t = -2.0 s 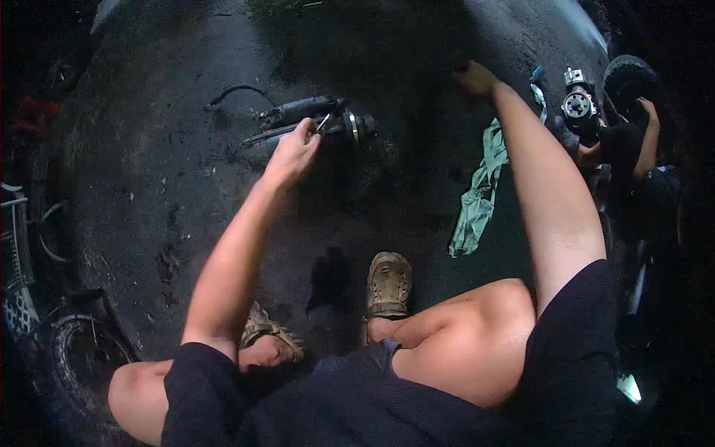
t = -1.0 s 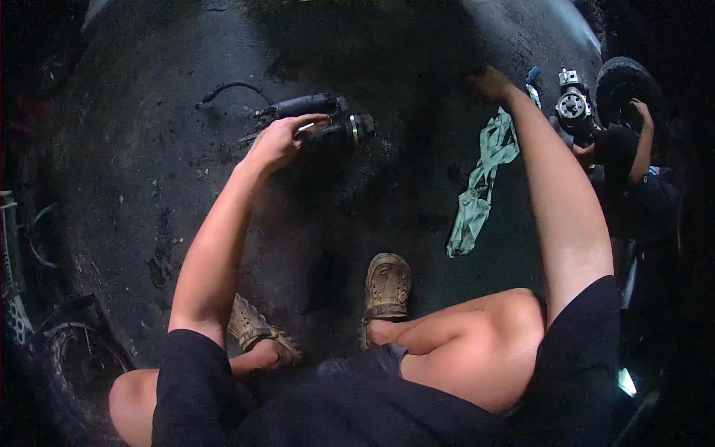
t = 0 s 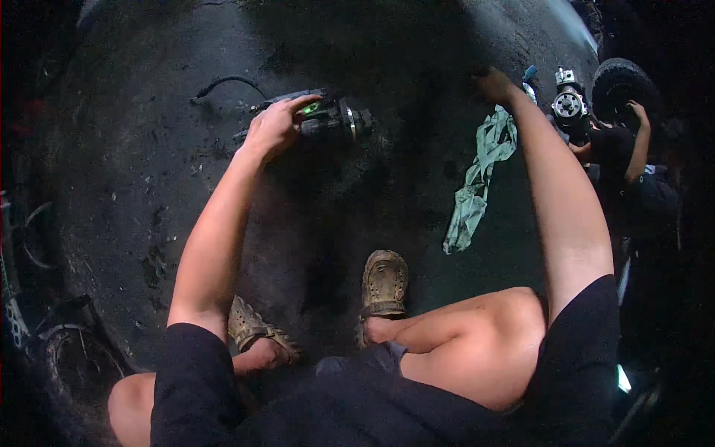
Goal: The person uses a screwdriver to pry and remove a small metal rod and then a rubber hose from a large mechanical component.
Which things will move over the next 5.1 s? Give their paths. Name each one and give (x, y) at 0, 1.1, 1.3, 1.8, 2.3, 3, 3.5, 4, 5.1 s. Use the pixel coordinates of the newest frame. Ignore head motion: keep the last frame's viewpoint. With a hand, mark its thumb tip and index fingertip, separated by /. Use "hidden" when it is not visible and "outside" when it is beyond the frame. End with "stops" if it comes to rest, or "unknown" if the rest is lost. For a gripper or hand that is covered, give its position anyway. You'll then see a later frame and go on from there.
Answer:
flat metal hand tool: (307, 111) (315, 114) (339, 116) (359, 146) (341, 146) (329, 162) (332, 149) (330, 136) (340, 78)
left hand: (312, 118)/(330, 99) (306, 125)/(326, 104) (320, 135)/(337, 112) (334, 166)/(347, 143) (332, 154)/(336, 135) (317, 170)/(325, 155) (315, 160)/(323, 146) (309, 163)/(316, 140) (320, 84)/(343, 84)
right hand: (473, 81)/(474, 74) (473, 81)/(476, 80) (477, 80)/(488, 74) (494, 76)/(496, 71) (489, 80)/(490, 75) (476, 83)/(475, 82) (477, 84)/(474, 78) (480, 86)/(483, 85) outside

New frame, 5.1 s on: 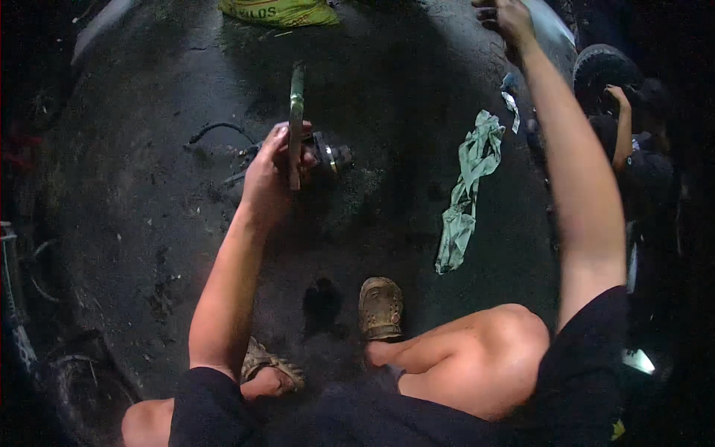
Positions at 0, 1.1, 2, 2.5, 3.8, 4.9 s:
flat metal hand tool: (296, 125) (347, 200) (384, 227) (347, 203) (323, 182) (286, 190)
left hand: (278, 133)/(299, 130) (259, 333)/(253, 306) (247, 320)/(250, 291) (252, 322)/(249, 293) (325, 194)/(324, 180) (299, 180)/(293, 174)
right hand: (468, 4)/outside (351, 213)/(347, 207) (388, 238)/(386, 235) (361, 220)/(355, 198) (357, 243)/(353, 211) (421, 149)/(417, 139)

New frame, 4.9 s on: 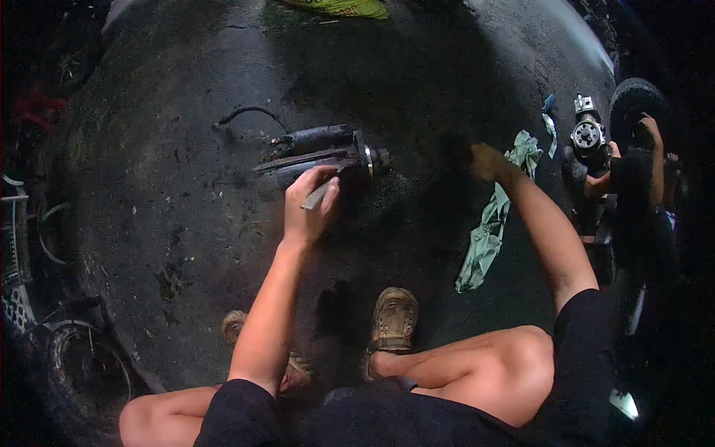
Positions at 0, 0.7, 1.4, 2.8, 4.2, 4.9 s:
flat metal hand tool: (324, 188) (322, 187) (321, 186) (319, 196) (324, 185) (308, 188)
right hand: (465, 163)/(461, 151) (459, 163)/(460, 156) (462, 171)/(464, 164) (456, 174)/(455, 166) (459, 177)/(460, 165) (449, 174)/(452, 166)

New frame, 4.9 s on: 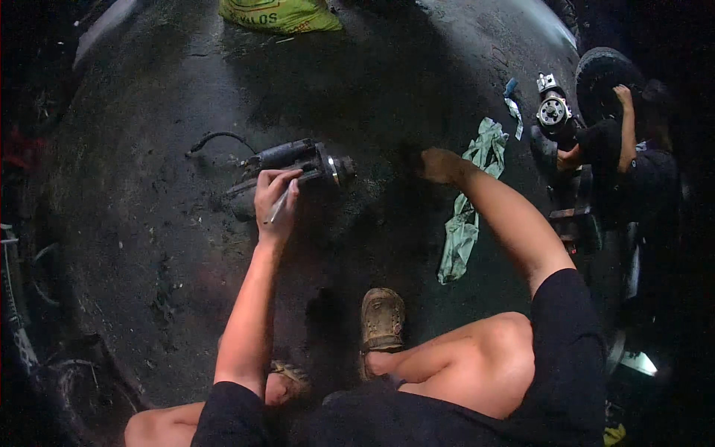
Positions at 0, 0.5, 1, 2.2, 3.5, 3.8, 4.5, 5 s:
flat metal hand tool: (280, 203) (298, 195) (294, 203) (293, 194) (274, 186) (306, 208) (319, 216) (326, 219)
left hand: (298, 183)/(300, 174) (309, 180)/(304, 177) (311, 183)/(306, 181) (315, 177)/(308, 178) (301, 167)/(298, 169) (317, 191)/(310, 186) (325, 194)/(320, 188) (330, 195)/(326, 191)
right hand: (418, 171)/(421, 162) (420, 173)/(427, 167) (417, 176)/(424, 168) (416, 176)/(419, 166) (413, 179)/(416, 171) (417, 183)/(421, 175) (429, 185)/(426, 175) (433, 186)/(426, 179)

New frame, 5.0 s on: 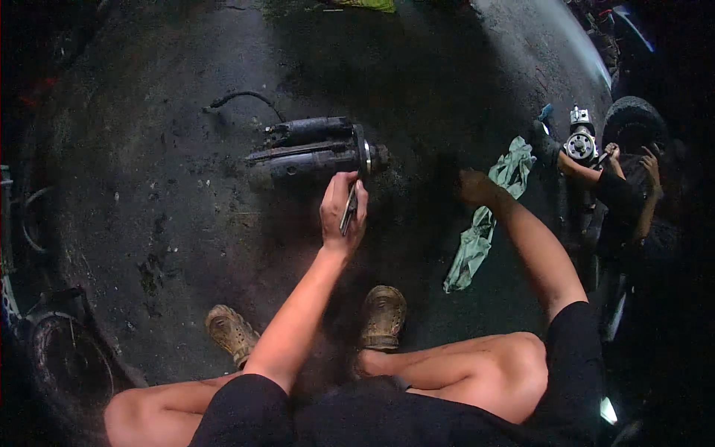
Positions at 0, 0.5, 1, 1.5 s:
flat metal hand tool: (350, 208) (338, 215) (346, 216) (225, 226)
left hand: (359, 183)/(355, 177) (352, 192)/(348, 189) (355, 193)/(350, 191) (234, 180)/(241, 152)
right hand: (455, 193)/(449, 184) (447, 189)/(453, 185) (454, 183)/(453, 173) (577, 246)/(558, 232)

